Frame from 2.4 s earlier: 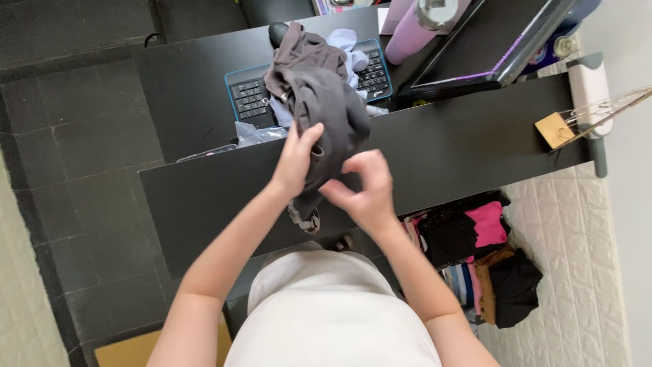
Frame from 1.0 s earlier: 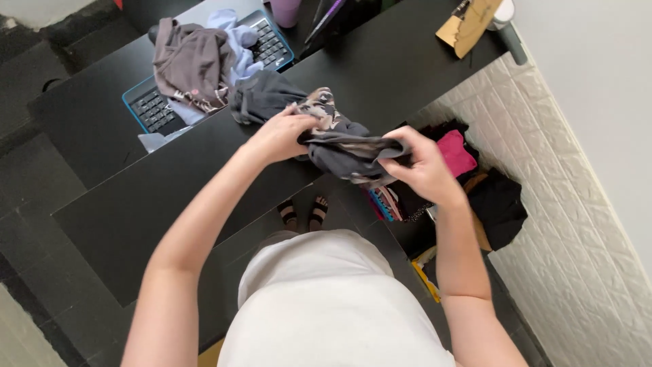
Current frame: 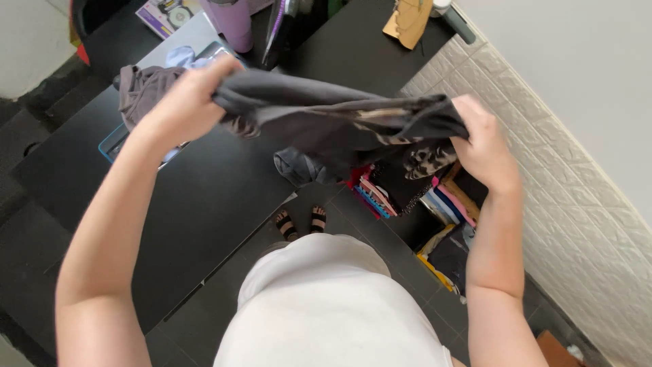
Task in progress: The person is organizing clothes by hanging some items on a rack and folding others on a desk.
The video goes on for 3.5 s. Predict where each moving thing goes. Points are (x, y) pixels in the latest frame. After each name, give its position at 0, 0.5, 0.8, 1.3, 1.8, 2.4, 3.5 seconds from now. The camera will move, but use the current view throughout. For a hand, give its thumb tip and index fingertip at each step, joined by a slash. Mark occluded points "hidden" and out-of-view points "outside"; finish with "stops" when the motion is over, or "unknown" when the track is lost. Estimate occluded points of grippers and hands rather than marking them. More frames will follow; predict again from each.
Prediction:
dark gray T-shirt with camouflage sleeves: (331, 122) (334, 79) (348, 74) (260, 125) (356, 162) (558, 326) (444, 289)
right hand: (455, 125)/(442, 124) (493, 88)/(482, 62) (471, 129)/(478, 115) (366, 148)/(369, 137) (495, 231)/(494, 227) outside (536, 330)/(540, 333)

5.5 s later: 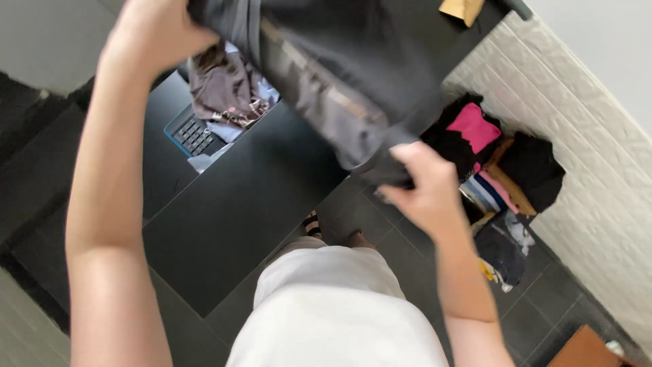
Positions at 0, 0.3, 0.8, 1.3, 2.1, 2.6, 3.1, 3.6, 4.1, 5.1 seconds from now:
dark gray T-shirt with camouflage sleeves: (341, 71) (291, 129) (283, 161) (273, 152) (276, 153) (272, 160) (269, 168) (266, 166) (269, 166) (277, 173)
left hand: (206, 40)/(220, 26) (136, 125)/(160, 116) (161, 209)/(163, 207) (157, 210)/(158, 209) (229, 196)/(202, 194) (222, 253)/(208, 268) (214, 304)/(192, 301) (183, 201)/(153, 201) (226, 200)/(193, 199) (236, 281)/(229, 297)
right hand: (378, 186)/(391, 154) (311, 219)/(302, 200) (327, 112)/(328, 99) (323, 44)/(319, 45) (315, 96)/(313, 71) (341, 112)/(340, 87) (354, 117)/(352, 94) (341, 120)/(338, 97) (341, 118)/(344, 91) (387, 149)/(392, 139)

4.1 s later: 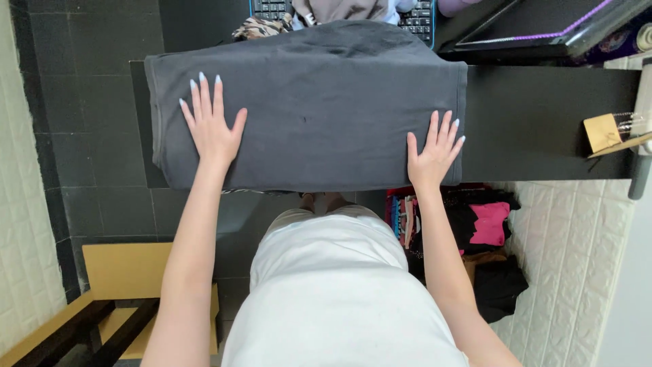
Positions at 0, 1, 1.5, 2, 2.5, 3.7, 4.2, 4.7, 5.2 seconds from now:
dark gray T-shirt with camouflage sleeves: (311, 114) (312, 125) (316, 145) (315, 167) (320, 158) (306, 118) (291, 114) (298, 112) (305, 111)
left hand: (247, 108)/(219, 80) (198, 181)/(181, 185) (263, 234)/(248, 222) (236, 257)/(236, 250) (172, 193)/(176, 195) (183, 176)/(172, 173) (172, 174)/(171, 179) (176, 176)/(169, 179) (245, 135)/(225, 105)
right hand: (409, 132)/(435, 112) (417, 192)/(429, 187) (424, 223)/(425, 217) (445, 230)/(446, 228) (489, 185)/(484, 179) (249, 118)/(238, 102) (209, 79)/(204, 84) (273, 168)/(274, 169) (358, 124)/(365, 106)

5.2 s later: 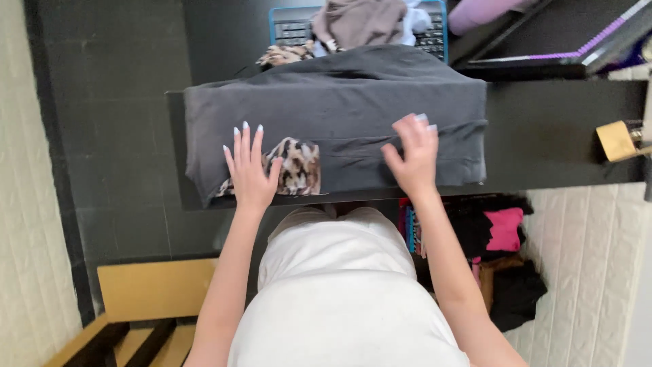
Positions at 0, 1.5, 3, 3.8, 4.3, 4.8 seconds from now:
dark gray T-shirt with camouflage sleeves: (336, 131) (346, 126) (350, 120) (354, 136) (346, 141) (345, 139)
left hand: (280, 155)/(261, 128) (337, 74)/(317, 65) (261, 53)/(252, 40) (212, 139)/(218, 135) (239, 189)/(255, 177) (247, 107)/(238, 82)
right hand: (387, 141)/(394, 124) (396, 71)/(406, 60) (448, 54)/(448, 44) (494, 120)/(487, 113) (478, 145)/(474, 138) (424, 126)/(437, 100)

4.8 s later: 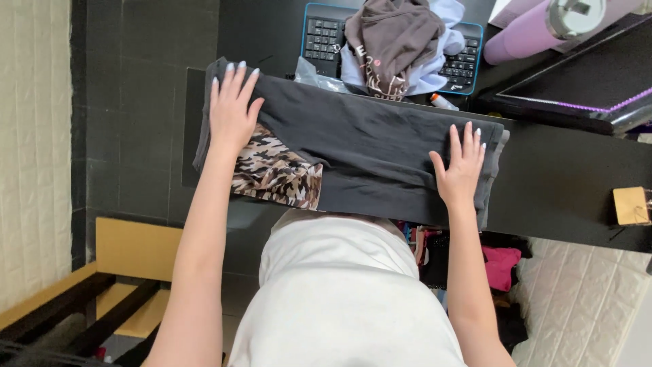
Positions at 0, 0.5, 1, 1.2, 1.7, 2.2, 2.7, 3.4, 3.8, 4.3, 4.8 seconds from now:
dark gray T-shirt with camouflage sleeves: (351, 148) (345, 145) (339, 149) (341, 151) (347, 152) (351, 155) (348, 149) (350, 149) (349, 147) (350, 147) (317, 144)
left hand: (260, 97)/(257, 71) (242, 153)/(232, 151) (240, 193)/(236, 186) (254, 180)/(249, 171) (314, 112)/(310, 92) (272, 94)/(264, 89) (285, 92)/(290, 87) (323, 152)/(327, 106) (347, 163)/(346, 117) (352, 160)/(347, 113) (403, 145)/(398, 123)
right hand: (434, 151)/(453, 127) (378, 143)/(380, 129) (296, 190)/(292, 176) (272, 197)/(261, 162) (319, 128)/(325, 118) (334, 120)/(339, 119) (324, 137)/(338, 118) (356, 179)/(365, 170) (458, 175)/(503, 184) (463, 187)/(478, 184) (370, 184)/(370, 159)

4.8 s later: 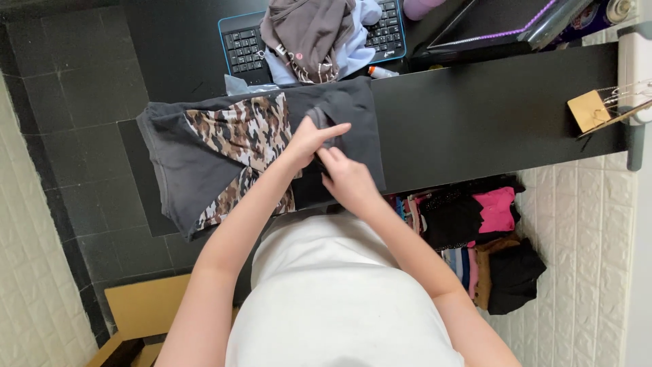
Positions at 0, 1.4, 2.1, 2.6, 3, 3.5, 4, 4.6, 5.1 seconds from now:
dark gray T-shirt with camouflage sleeves: (265, 155) (249, 157) (275, 135) (328, 133) (332, 131) (347, 127) (354, 132) (362, 145) (402, 222)
left hand: (348, 128)/(338, 109) (205, 221)/(187, 229) (263, 208)/(252, 210) (347, 196)/(358, 193) (329, 154)/(331, 131) (342, 178)/(338, 144) (346, 171)/(337, 136) (323, 143)/(305, 131) (396, 213)/(376, 187)
right hand: (327, 176)/(317, 152) (180, 120)/(155, 96) (239, 77)/(191, 41) (384, 83)/(378, 86) (340, 170)/(343, 149) (410, 133)/(397, 122) (362, 180)/(370, 153) (377, 179)/(388, 178) (414, 254)/(421, 242)

